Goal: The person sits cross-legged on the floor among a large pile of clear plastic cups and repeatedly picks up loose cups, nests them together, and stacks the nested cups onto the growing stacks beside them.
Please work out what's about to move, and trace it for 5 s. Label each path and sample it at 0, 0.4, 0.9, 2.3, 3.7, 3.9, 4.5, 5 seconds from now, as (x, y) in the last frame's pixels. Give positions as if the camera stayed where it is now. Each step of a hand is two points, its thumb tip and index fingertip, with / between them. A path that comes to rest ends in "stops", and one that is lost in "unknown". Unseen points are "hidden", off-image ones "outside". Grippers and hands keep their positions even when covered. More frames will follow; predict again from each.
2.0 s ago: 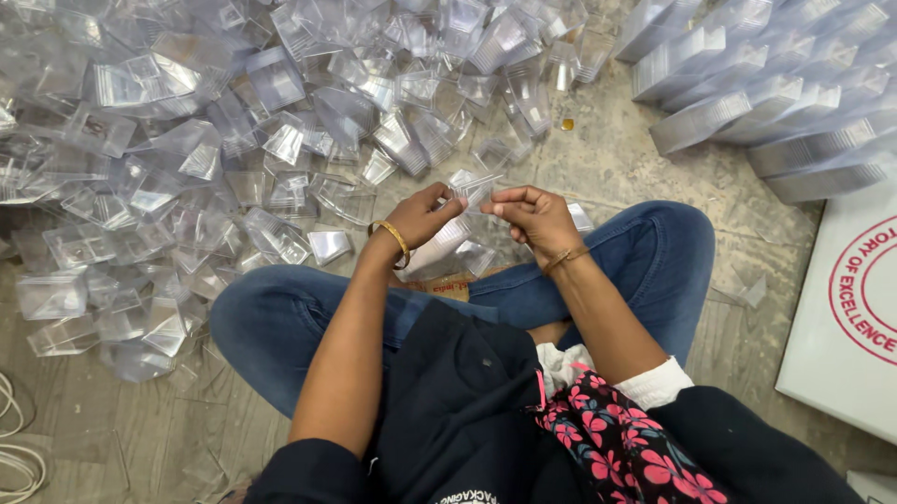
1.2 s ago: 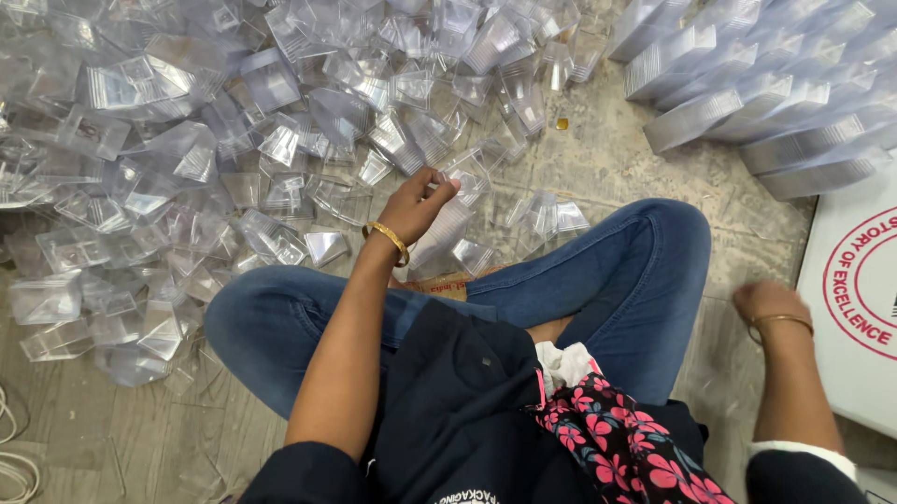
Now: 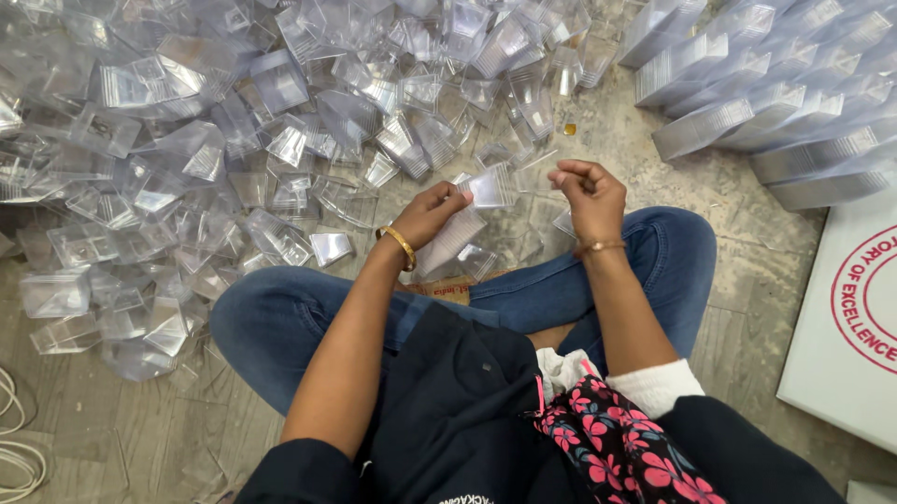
stack of nested clear plastic cups: (450, 239) (454, 245) (450, 244) (462, 236) (476, 208) (619, 137) (675, 111) (675, 111)
clear plastic cup: (565, 224) (565, 224) (565, 224) (565, 224) (565, 224) (565, 224) (565, 224) (553, 204)
left hand: (470, 197)/(462, 209) (471, 197)/(471, 188) (477, 208)/(469, 202) (471, 198)/(477, 177) (436, 169)/(443, 156) (403, 165)/(386, 143) (394, 181)/(351, 145) (445, 183)/(434, 140)
right hand: (560, 177)/(559, 165) (521, 205)/(523, 190) (515, 217)/(510, 192) (510, 190)/(505, 193) (480, 240)/(492, 183) (596, 138)/(632, 133) (618, 130)/(640, 132) (530, 207)/(543, 179)

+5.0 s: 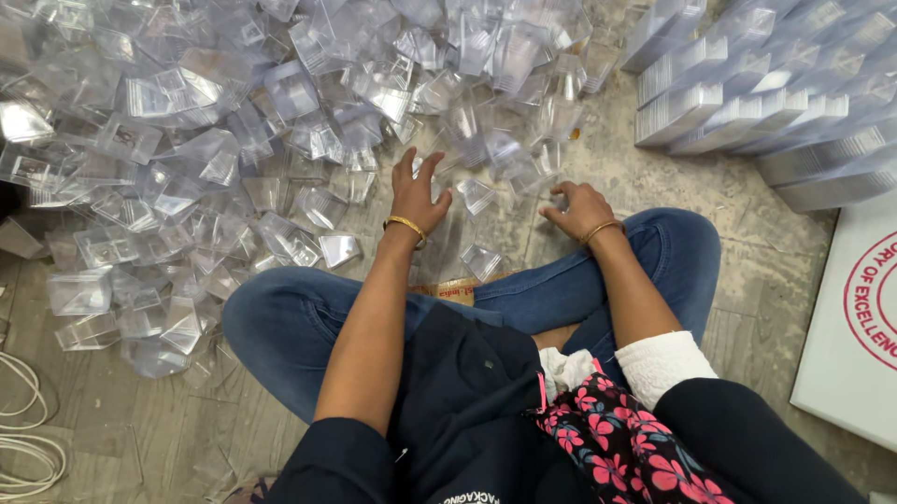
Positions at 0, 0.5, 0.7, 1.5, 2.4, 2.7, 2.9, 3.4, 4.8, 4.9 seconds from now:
stack of nested clear plastic cups: hidden (415, 181) (415, 181) (416, 177) (464, 211) (464, 210) (469, 212) (465, 212) stops
left hand: (452, 189)/(441, 147) (393, 165)/(382, 146) (407, 171)/(399, 151) (442, 169)/(420, 150) (462, 187)/(471, 190) (471, 191)/(461, 195) (474, 193)/(463, 194) (464, 186)/(448, 191) (459, 181)/(449, 184) (456, 182)/(443, 182)
right hand: (536, 213)/(550, 185) (542, 208)/(542, 177) (553, 194)/(544, 175) (572, 177)/(566, 168) (553, 187)/(552, 172) (532, 193)/(523, 191) (530, 192)/(524, 195) (538, 170)/(541, 129) (504, 184)/(508, 162) (515, 166)/(520, 150)

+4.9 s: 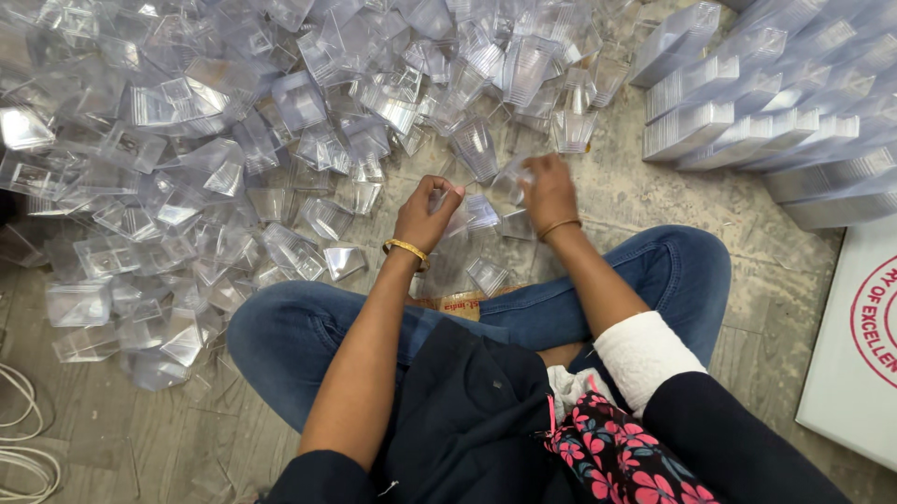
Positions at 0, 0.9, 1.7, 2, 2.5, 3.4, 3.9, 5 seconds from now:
stack of nested clear plastic cups: (465, 218) (482, 235) (453, 238) (448, 243) (446, 234) (446, 230) (445, 228) (461, 239)
left hand: (460, 192)/(447, 191) (488, 215)/(490, 193) (451, 193)/(454, 192) (442, 200)/(447, 201) (445, 191)/(443, 194) (443, 188)/(440, 190) (448, 187)/(438, 189) (469, 196)/(468, 197)
right hand: (519, 176)/(525, 160) (500, 212)/(492, 215) (558, 87)/(574, 64) (536, 95)/(564, 40) (519, 195)/(517, 180) (535, 165)/(541, 111) (551, 171)/(568, 159) (551, 179)/(562, 174)

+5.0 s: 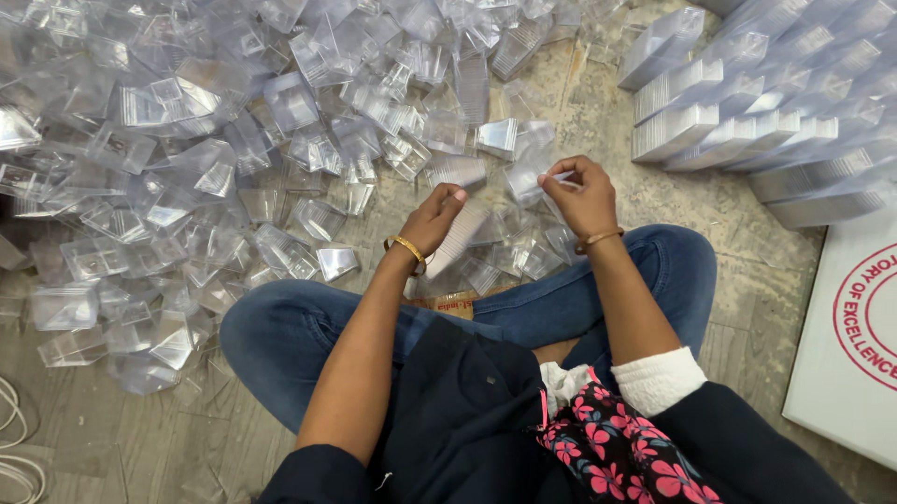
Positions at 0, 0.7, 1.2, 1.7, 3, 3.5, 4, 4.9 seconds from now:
stack of nested clear plastic cups: (454, 241) (472, 246) (457, 220) (446, 221) (671, 104) stops
stack of nested clear plastic cups: hidden hidden hidden hidden (478, 238) (488, 237) (458, 226) (482, 267)
left hand: (461, 198)/(460, 199) (478, 207)/(498, 201) (444, 178)/(458, 170) (410, 171)/(454, 170) (430, 194)/(442, 194) (491, 234)/(497, 206) (472, 221)/(454, 200) (498, 248)/(506, 236)
right hand: (542, 181)/(553, 175) (521, 239)/(523, 230) (745, 367)/(750, 369) (496, 284)/(509, 192) (567, 219)/(563, 204) (522, 228)/(515, 220) (512, 223)/(514, 212) (506, 256)/(499, 249)

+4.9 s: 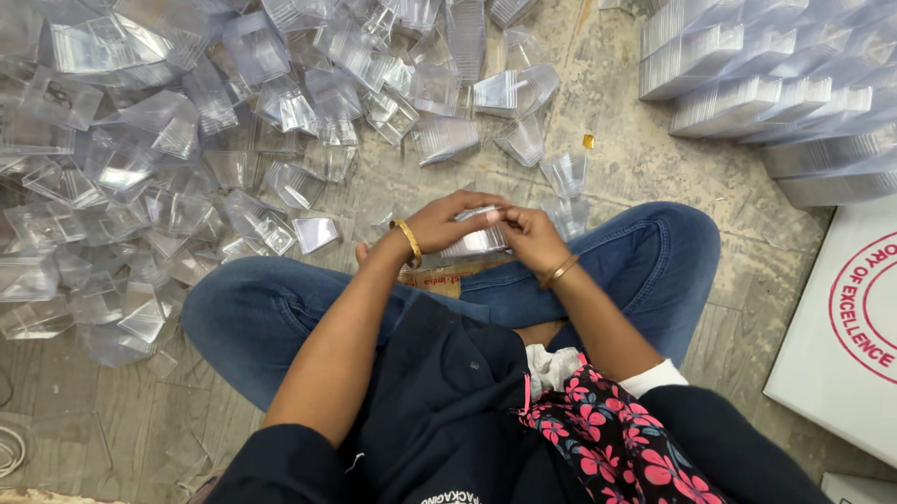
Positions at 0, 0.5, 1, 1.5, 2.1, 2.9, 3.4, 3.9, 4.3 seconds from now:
stack of nested clear plastic cups: (474, 234) (465, 223) (439, 222) (447, 216) (450, 223) (423, 157) (455, 197) (460, 171) (449, 187)
clear plastic cup: (521, 140) (521, 140) (514, 162) (485, 169) hidden hidden hidden hidden hidden
clear plastic cup: (565, 174) (565, 174) (565, 174) (565, 174) (516, 186) hidden hidden hidden hidden
clear plastic cup: (568, 217) (568, 217) (568, 217) (568, 217) (568, 217) (568, 217) (568, 217) (568, 217) (558, 201)
left hand: (491, 216)/(500, 202) (479, 198)/(480, 173) (451, 178)/(443, 191) (463, 176)/(452, 164) (472, 187)/(470, 169) (401, 113)/(412, 99) (451, 144)/(472, 154) (443, 138)/(433, 116) (451, 145)/(452, 133)
right hand: (500, 223)/(492, 215) (506, 230)/(501, 180) (508, 168)/(521, 146) (502, 169)/(499, 173) (532, 174)/(533, 169) (445, 227)/(438, 197) (513, 189)/(528, 147) (475, 225)/(478, 196) (551, 189)/(561, 180)

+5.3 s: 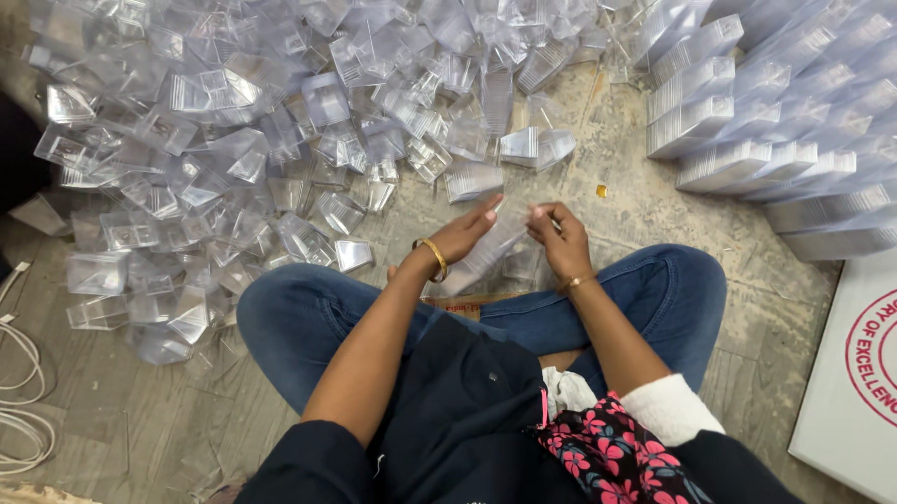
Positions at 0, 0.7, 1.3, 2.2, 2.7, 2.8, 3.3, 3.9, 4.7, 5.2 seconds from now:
stack of nested clear plastic cups: (691, 88) (691, 88) (691, 88) (691, 88) (691, 88) (691, 88) (691, 88) (750, 84) hidden hidden
stack of nested clear plastic cups: (690, 126) (690, 126) (690, 126) (690, 126) (690, 126) (690, 126) (690, 126) (741, 134) (743, 175) (743, 175)
stack of nested clear plastic cups: (484, 249) (578, 196) (679, 158) (709, 122) (764, 122) (780, 125) (785, 123) (785, 123) hidden hidden
stack of nested clear plastic cups: (723, 165) (723, 165) (723, 165) (723, 165) (831, 104) (845, 108) (844, 115) (844, 115) hidden hidden
stack of nested clear plastic cups: (697, 49) (697, 49) (697, 49) (697, 49) (697, 49) (697, 49) (697, 49) (738, 72) hidden hidden
stack of nested clear plastic cups: (670, 25) (670, 25) (670, 25) (670, 25) (670, 25) (670, 25) (670, 25) (725, 31) (759, 49) (732, 33)
left hand: (494, 212)/(502, 194) (495, 164)/(493, 161) (423, 201)/(405, 172) (415, 239)/(406, 207) (412, 222)/(397, 191) (409, 228)/(397, 195) (414, 240)/(403, 236) (410, 251)/(393, 233) (413, 247)/(395, 236) (421, 233)/(401, 233)
right hand: (537, 206)/(531, 207) (562, 208)/(593, 171) (654, 138)/(706, 156) (672, 115)/(758, 166) (732, 118)/(806, 135) (750, 116)/(802, 142) (643, 56)/(631, 53) (666, 120)/(670, 74) (722, 104)/(749, 89) (639, 105)/(649, 122)

